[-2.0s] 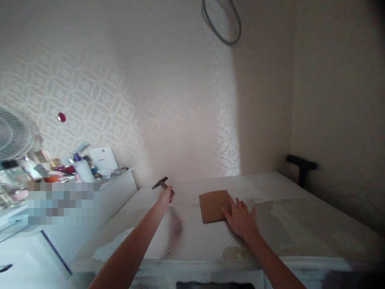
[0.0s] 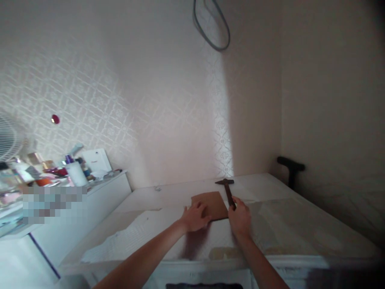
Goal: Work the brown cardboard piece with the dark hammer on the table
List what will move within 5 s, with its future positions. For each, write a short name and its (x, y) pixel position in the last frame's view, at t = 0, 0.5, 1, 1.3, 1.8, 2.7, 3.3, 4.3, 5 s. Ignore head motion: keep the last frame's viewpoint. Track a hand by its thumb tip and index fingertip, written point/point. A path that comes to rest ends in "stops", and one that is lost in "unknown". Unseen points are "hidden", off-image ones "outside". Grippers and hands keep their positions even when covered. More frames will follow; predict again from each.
brown cardboard piece: (209, 206) (199, 207) stops
small metal nail: hidden hidden hidden hidden hidden (168, 181) (180, 194) (183, 197) (184, 197)
left hand: (212, 216)/(208, 205) (187, 210)/(186, 202) (187, 211)/(187, 204) (179, 198)/(180, 194) (154, 191)/(155, 191) (170, 183)/(170, 183) (188, 197)/(191, 196) (189, 200)/(193, 199) (190, 202)/(192, 201)
right hand: (234, 205)/(232, 197) (234, 207)/(231, 198) (198, 197)/(199, 192) (200, 198)/(201, 194) (200, 198)/(200, 193) (200, 197)/(201, 188) (204, 191)/(203, 186) (193, 209)/(200, 197) (193, 209)/(200, 197)

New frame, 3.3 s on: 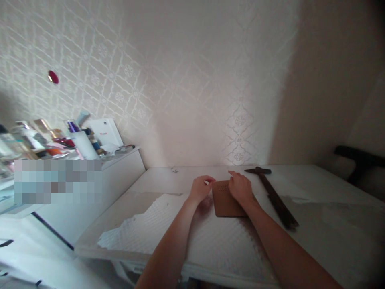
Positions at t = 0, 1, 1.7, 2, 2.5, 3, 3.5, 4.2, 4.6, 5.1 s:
dark hammer: (271, 193) (271, 193) (271, 193) (271, 193) (271, 193) (271, 193) (274, 184) (230, 172) (234, 178) (233, 178)
brown cardboard piece: (229, 198) (229, 198) (229, 198) (229, 198) (226, 193) (225, 183) stops
left hand: (212, 184)/(216, 183) (214, 186)/(217, 186) (214, 188)/(217, 188) (214, 189)/(217, 188) (218, 196)/(211, 182) (215, 190)/(208, 182) (217, 190)/(213, 183) (218, 193)/(217, 186) stops
right hand: (232, 179)/(229, 172) (220, 197)/(225, 184) (219, 197)/(225, 184) (219, 197)/(224, 184) (219, 195)/(224, 182) (253, 181)/(260, 173) (289, 197)/(284, 186) (239, 181)/(234, 172) (242, 186)/(237, 177) (241, 187)/(236, 178)

